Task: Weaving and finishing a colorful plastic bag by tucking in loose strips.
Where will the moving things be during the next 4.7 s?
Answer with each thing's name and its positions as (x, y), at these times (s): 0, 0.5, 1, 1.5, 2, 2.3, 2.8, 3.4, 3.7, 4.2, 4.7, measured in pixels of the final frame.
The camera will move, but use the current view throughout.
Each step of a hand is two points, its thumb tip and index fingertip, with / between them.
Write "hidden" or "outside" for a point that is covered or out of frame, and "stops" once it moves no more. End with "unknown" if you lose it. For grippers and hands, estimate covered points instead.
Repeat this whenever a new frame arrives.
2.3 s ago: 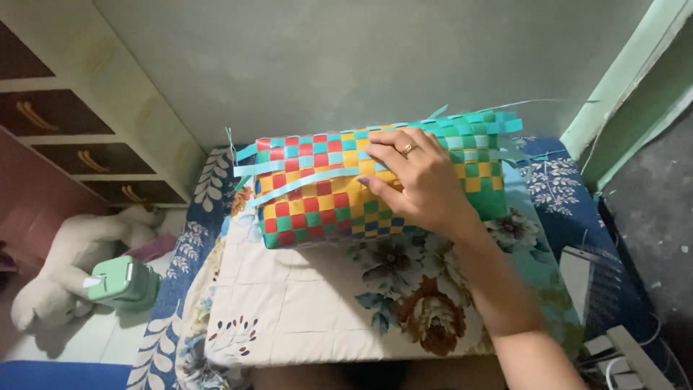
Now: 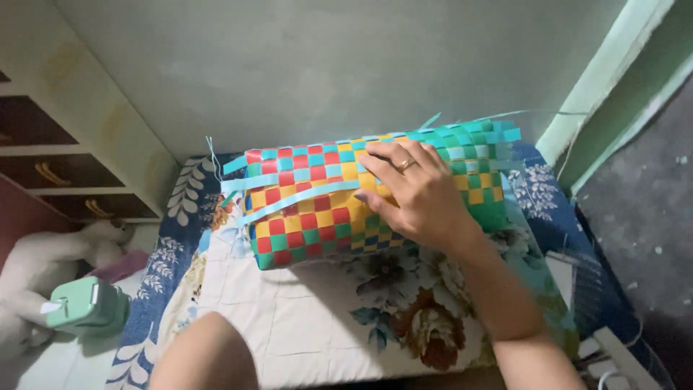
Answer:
colorful woven plastic bag: (375, 197) (388, 187) (397, 188) (403, 184) (401, 180) (399, 189) (396, 187) (396, 191) (395, 198) (400, 198) (402, 192)
light blue plastic strip: (303, 196) (323, 171) (353, 195) (340, 193) (350, 194) (363, 199) (396, 171) (411, 185) (423, 193) (415, 189) (408, 186)
left hand: (308, 338)/(288, 272) (309, 188)/(316, 161) (344, 210)/(327, 219) (336, 205)/(314, 220) (338, 205)/(321, 220) (337, 208)/(328, 226) (341, 214)/(336, 219) (351, 224)/(344, 225) (355, 231)/(347, 229) (359, 237)/(355, 228) (361, 239)/(351, 231)
right hand: (355, 193)/(359, 157) (372, 176)/(374, 143) (441, 167)/(425, 144) (376, 198)/(369, 162) (385, 192)/(393, 191) (382, 197)/(380, 197) (414, 175)/(415, 173) (416, 183)/(422, 184) (422, 187)/(433, 189) (401, 187)/(413, 196) (391, 186)/(402, 189)

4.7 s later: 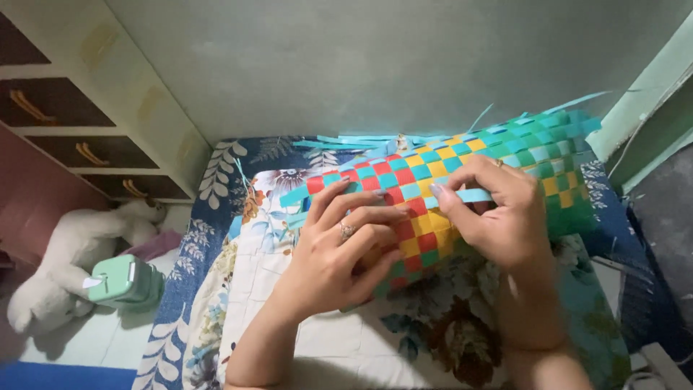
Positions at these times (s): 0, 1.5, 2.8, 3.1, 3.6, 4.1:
colorful woven plastic bag: (455, 204) (445, 196) (426, 203) (429, 195) (445, 198) (444, 202)
light blue plastic strip: (460, 196) (445, 192) (424, 207) (447, 199) (453, 210) (441, 204)
left hand: (401, 252)/(391, 243) (412, 262)/(386, 186) (429, 260)/(383, 179) (430, 254)/(387, 173) (428, 253)/(394, 181) (400, 217)/(365, 215)
right hand: (440, 193)/(453, 199) (430, 186)/(441, 196) (406, 207)/(418, 202) (423, 191)/(432, 197) (431, 201)/(437, 201) (429, 203)/(438, 205)

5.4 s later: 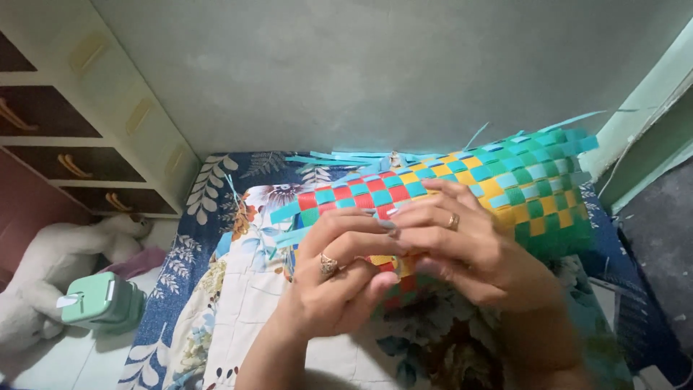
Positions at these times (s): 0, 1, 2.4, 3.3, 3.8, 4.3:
colorful woven plastic bag: (446, 211) (425, 222) (412, 226) (416, 227) (414, 225) (409, 224)
light blue plastic strip: hidden (379, 267) (382, 293) (386, 288) (384, 288) (400, 261)
left hand: (397, 272)/(374, 284) (392, 381)/(431, 378) (359, 375)/(377, 380) (374, 373)/(403, 389) (372, 374)/outside (373, 373)/outside
right hand: (416, 267)/(397, 241) (399, 268)/(404, 264) (392, 286)/(405, 273) (399, 285)/(411, 278) (395, 286)/(408, 277) (400, 261)/(427, 275)

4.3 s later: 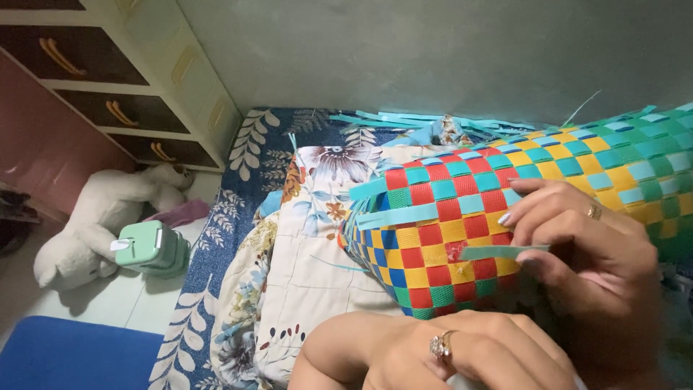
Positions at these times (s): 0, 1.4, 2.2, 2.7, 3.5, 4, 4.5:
colorful woven plastic bag: (520, 211) (584, 221) (590, 234) (580, 233) (580, 232) (580, 228) (579, 235)
light blue plastic strip: (504, 252) (535, 264) (558, 242) (557, 252) (547, 236) (528, 227) (520, 238)
left hand: (476, 378)/outside (537, 282)/(562, 230) (530, 338)/(513, 180) (512, 334)/(519, 184) (518, 322)/(515, 173) (525, 315)/(520, 174) (545, 307)/(525, 178)
right hand: (508, 253)/(535, 271) (543, 272)/(565, 275) (543, 232)/(560, 241) (531, 247)/(547, 256) (523, 230)/(545, 227) (529, 223)/(531, 229) (537, 231)/(521, 231)

